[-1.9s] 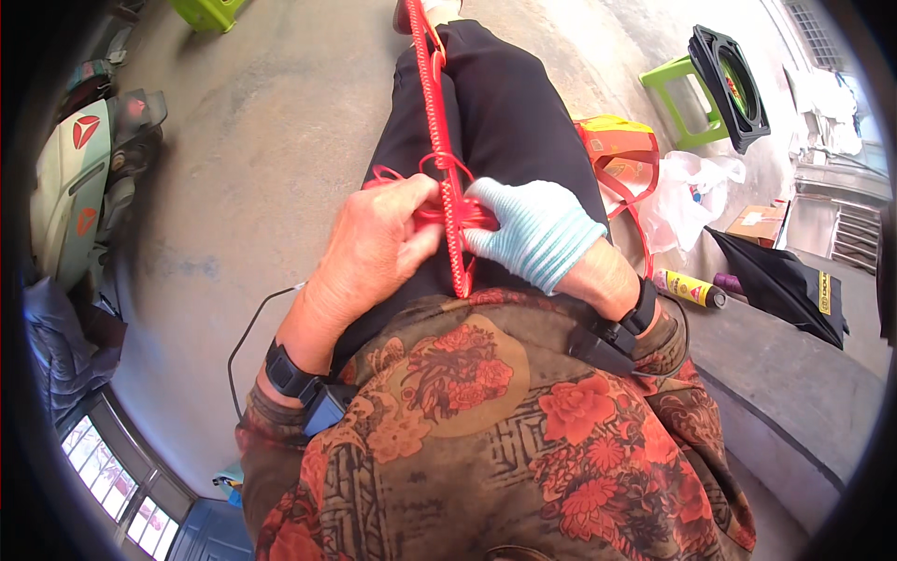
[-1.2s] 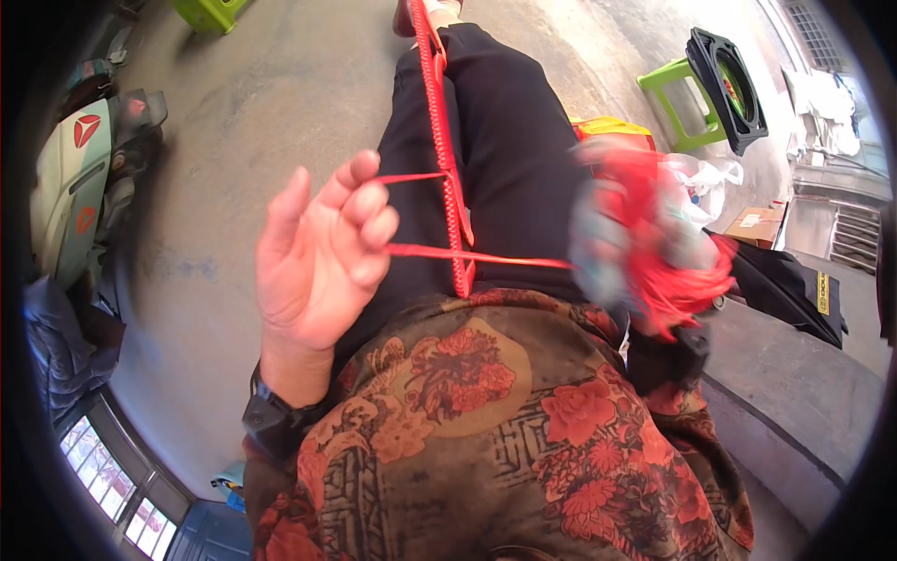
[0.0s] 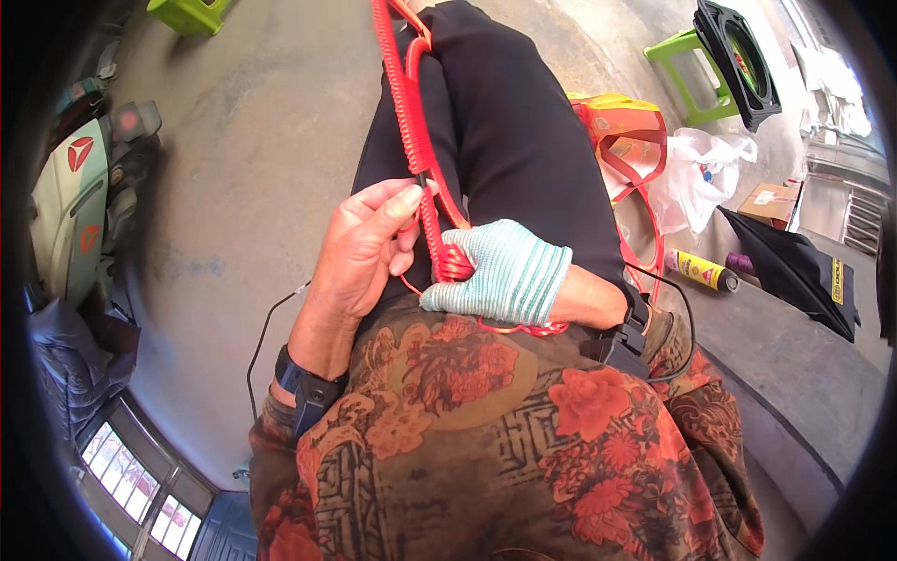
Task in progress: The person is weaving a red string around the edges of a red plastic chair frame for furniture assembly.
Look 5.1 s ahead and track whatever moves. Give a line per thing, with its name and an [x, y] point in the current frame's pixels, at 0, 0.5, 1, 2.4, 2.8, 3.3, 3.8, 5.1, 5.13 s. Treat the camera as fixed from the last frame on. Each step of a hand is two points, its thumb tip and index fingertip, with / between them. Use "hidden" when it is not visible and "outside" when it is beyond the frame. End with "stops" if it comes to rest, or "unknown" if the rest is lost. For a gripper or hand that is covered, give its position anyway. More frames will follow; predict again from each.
bundle of red string: [455, 266] [636, 193] [489, 210] [399, 187] [347, 202] [543, 136] [509, 264] [336, 184] [315, 179]
left hand: [403, 190]/[422, 189] [370, 269]/[382, 293] [398, 192]/[416, 168] [454, 223]/[421, 165] [327, 204]/[329, 180] [393, 223]/[413, 194] [284, 220]/[339, 212] [331, 177]/[347, 157] [283, 160]/[310, 143]
right hand: [435, 301]/[461, 272] [681, 94]/[652, 94] [464, 179]/[471, 159] [546, 213]/[533, 222] [495, 191]/[489, 189] [572, 168]/[557, 141] [451, 223]/[449, 202] [489, 157]/[496, 107] [496, 138]/[514, 80]

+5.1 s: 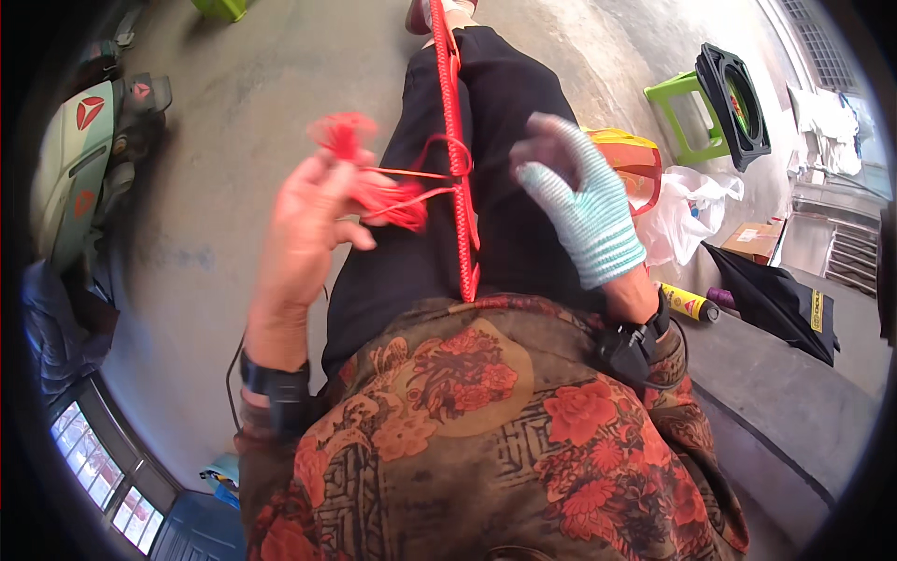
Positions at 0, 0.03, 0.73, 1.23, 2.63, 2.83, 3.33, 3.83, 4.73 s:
red plastic chair frame: [455, 143] [455, 143] [455, 143] [455, 143] [444, 144] [450, 148] [456, 150] [620, 84] [381, 188]
bundle of red string: [364, 180] [347, 170] [422, 188] [315, 170] [474, 237] [481, 238] [477, 249] [667, 270] [584, 254]
left hand: [363, 171]/[377, 156] [322, 146]/[345, 136] [475, 222]/[448, 184] [318, 173]/[310, 135] [346, 268]/[370, 270] [344, 286]/[364, 292] [437, 176]/[460, 161] [653, 128]/[638, 106] [521, 247]/[520, 245]
right hand: [512, 173]/[520, 129] [520, 157]/[539, 107] [585, 182]/[548, 196] [548, 139]/[534, 142] [427, 253]/[456, 256] [431, 251]/[466, 260] [438, 275]/[465, 272] [608, 280]/[624, 237] [546, 233]/[542, 241]

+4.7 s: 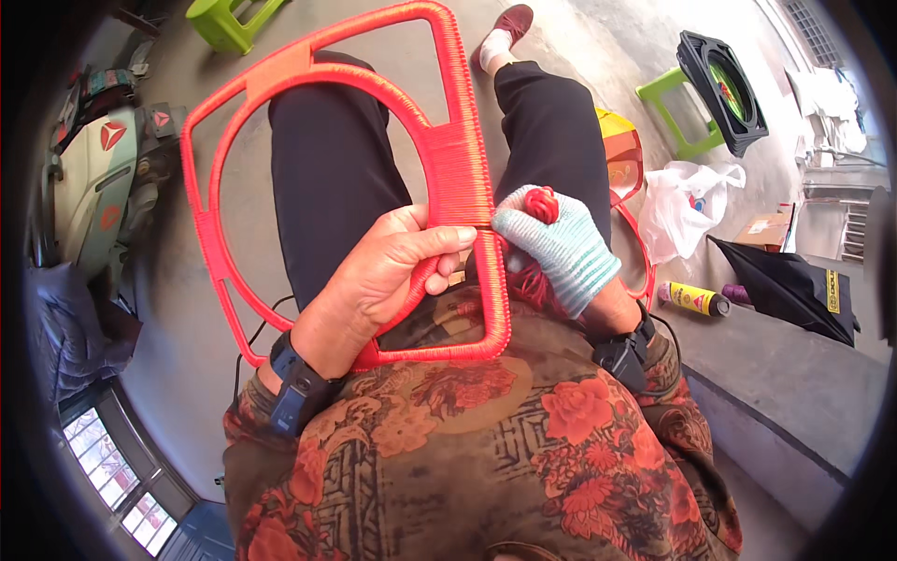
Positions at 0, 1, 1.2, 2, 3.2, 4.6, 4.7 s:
red plastic chair frame: [343, 182] [323, 181] [322, 183] [315, 180] [316, 184] [320, 176] [320, 176]
bundle of red string: [537, 231] [509, 229] [499, 228] [550, 235] [516, 219] [567, 190] [569, 192]
left hand: [469, 226]/[473, 227] [438, 220]/[448, 213] [436, 220]/[447, 210] [433, 214]/[440, 211] [417, 190]/[429, 182] [435, 211]/[438, 203] [424, 205]/[436, 197]
right hand: [495, 214]/[496, 223] [470, 226]/[471, 201] [463, 219]/[462, 193] [559, 220]/[549, 179] [538, 202]/[529, 168] [564, 137]/[555, 146] [566, 145]/[576, 132]

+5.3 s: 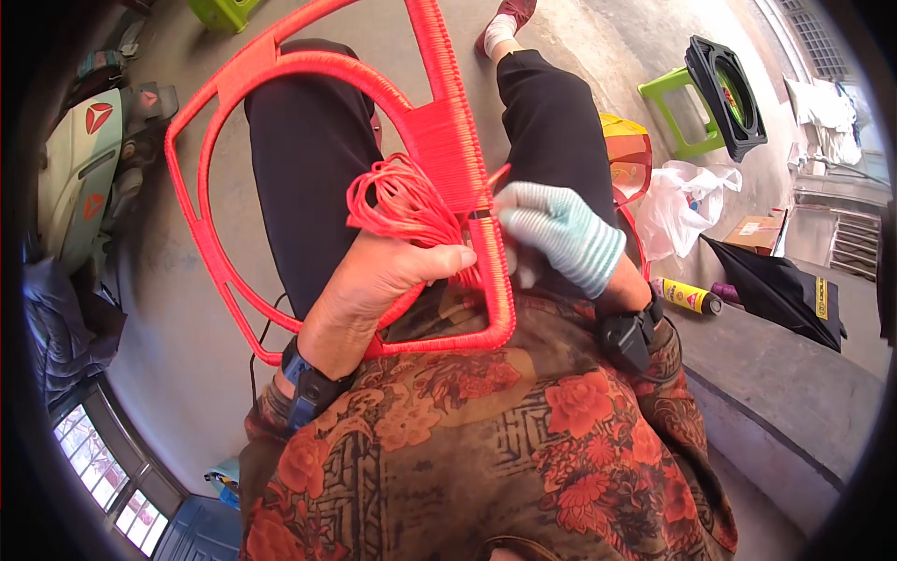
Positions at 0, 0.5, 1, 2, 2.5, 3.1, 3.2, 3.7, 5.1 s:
red plastic chair frame: [336, 168] [341, 166] [340, 165] [341, 166] [334, 169] [333, 171] [333, 168] [341, 168] [354, 161]
bundle of red string: [409, 210] [653, 184] [547, 217] [688, 196] [464, 267] [444, 263] [432, 267] [535, 216] [673, 329]
left hand: [469, 249]/[473, 211] [480, 247]/[481, 207] [484, 222]/[475, 207] [462, 191]/[477, 202] [422, 152]/[476, 186] [423, 157]/[474, 196] [417, 155]/[474, 184] [434, 170]/[463, 205] [456, 206]/[461, 198]
right hand: [499, 226]/[485, 220] [707, 170]/[678, 149] [531, 213]/[518, 208] [712, 164]/[699, 160] [469, 253]/[461, 166] [493, 241]/[477, 177] [475, 260]/[444, 220] [589, 184]/[583, 171] [606, 380]/[621, 329]

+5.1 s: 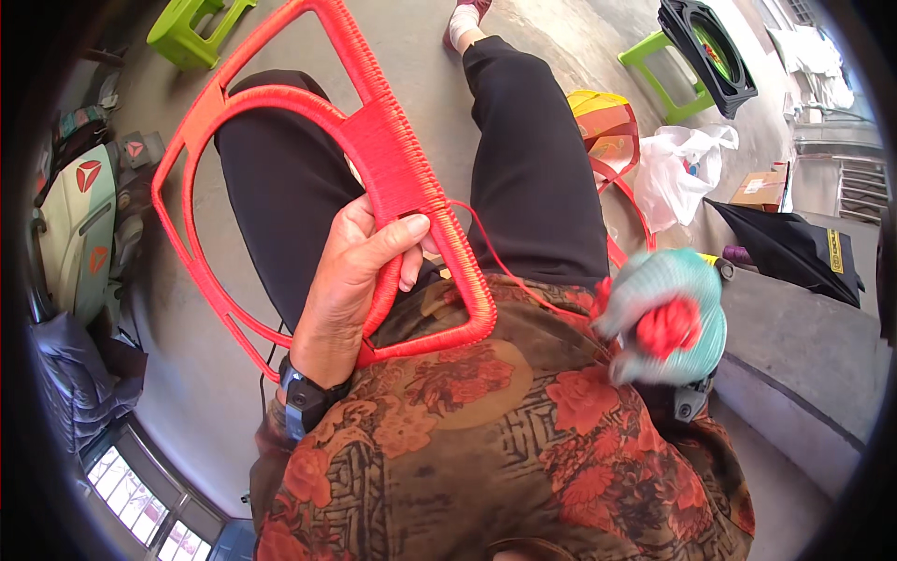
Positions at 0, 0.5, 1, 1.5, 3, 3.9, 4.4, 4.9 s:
red plastic chair frame: [315, 189] [301, 191] [296, 194] [298, 198] [300, 200] [298, 207] [292, 204] [317, 192]
bundle of red string: [659, 320] [521, 208] [525, 189] [601, 132] [596, 172] [514, 210] [501, 183] [503, 174]
left hand: [421, 217]/[428, 206] [430, 228]/[435, 214] [439, 230]/[444, 216] [426, 213]/[432, 203] [436, 220]/[446, 217] [451, 221]/[447, 220] [440, 205]/[437, 213] [419, 210]/[410, 202]
right hand: [592, 380]/[599, 326] [485, 212]/[485, 222] [542, 110]/[535, 150] [568, 107]/[570, 106] [656, 130]/[597, 106] [441, 251]/[456, 241] [474, 139]/[488, 157] [464, 129]/[478, 148]

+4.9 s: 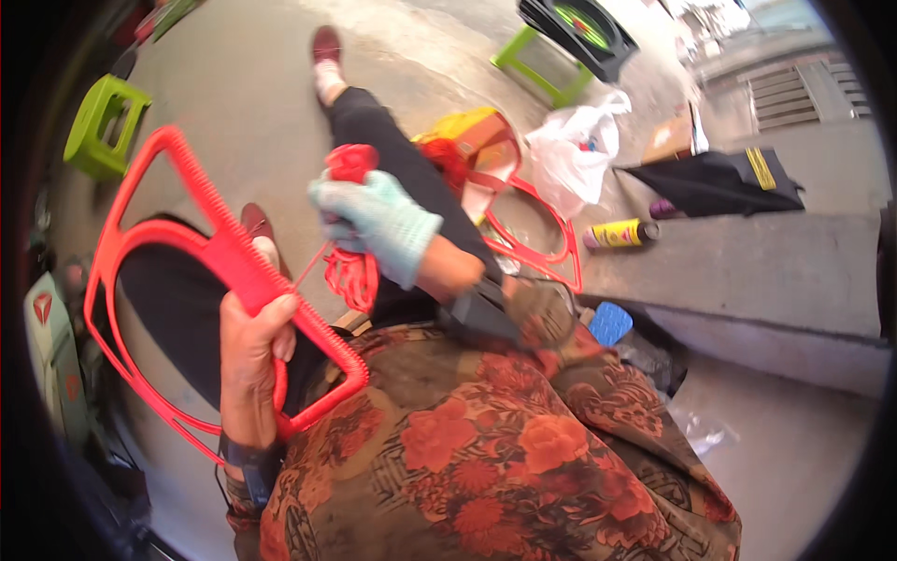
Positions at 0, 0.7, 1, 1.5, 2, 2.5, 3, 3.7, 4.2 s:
red plastic chair frame: [210, 295] [193, 308] [184, 293] [180, 301] [192, 294] [195, 306] [195, 301] [186, 303] [194, 298]
bundle of red string: [352, 231] [363, 172] stops
red and yellow tote bag: [469, 157] [451, 168] [449, 164] [456, 172] [464, 168] [456, 156] [437, 149] stops
small gray metal tool: hidden hidden hidden hidden hidden hidden hidden [352, 213] [388, 225]
left hand: [291, 287]/[289, 280] [234, 295]/[238, 301] [224, 306]/[235, 312] [215, 302]/[222, 314] [221, 293]/[229, 302] [220, 297]/[236, 297] [228, 294]/[241, 289] [236, 287]/[252, 271] [170, 266]/[197, 244]
right hand: [305, 204]/[323, 217] [443, 123]/[442, 122] [420, 135]/[421, 130] [433, 174]/[427, 181] [462, 181]/[471, 206] [474, 202]/[457, 176] [484, 153]/[485, 115] [369, 196]/[362, 178] [418, 223]/[425, 210]

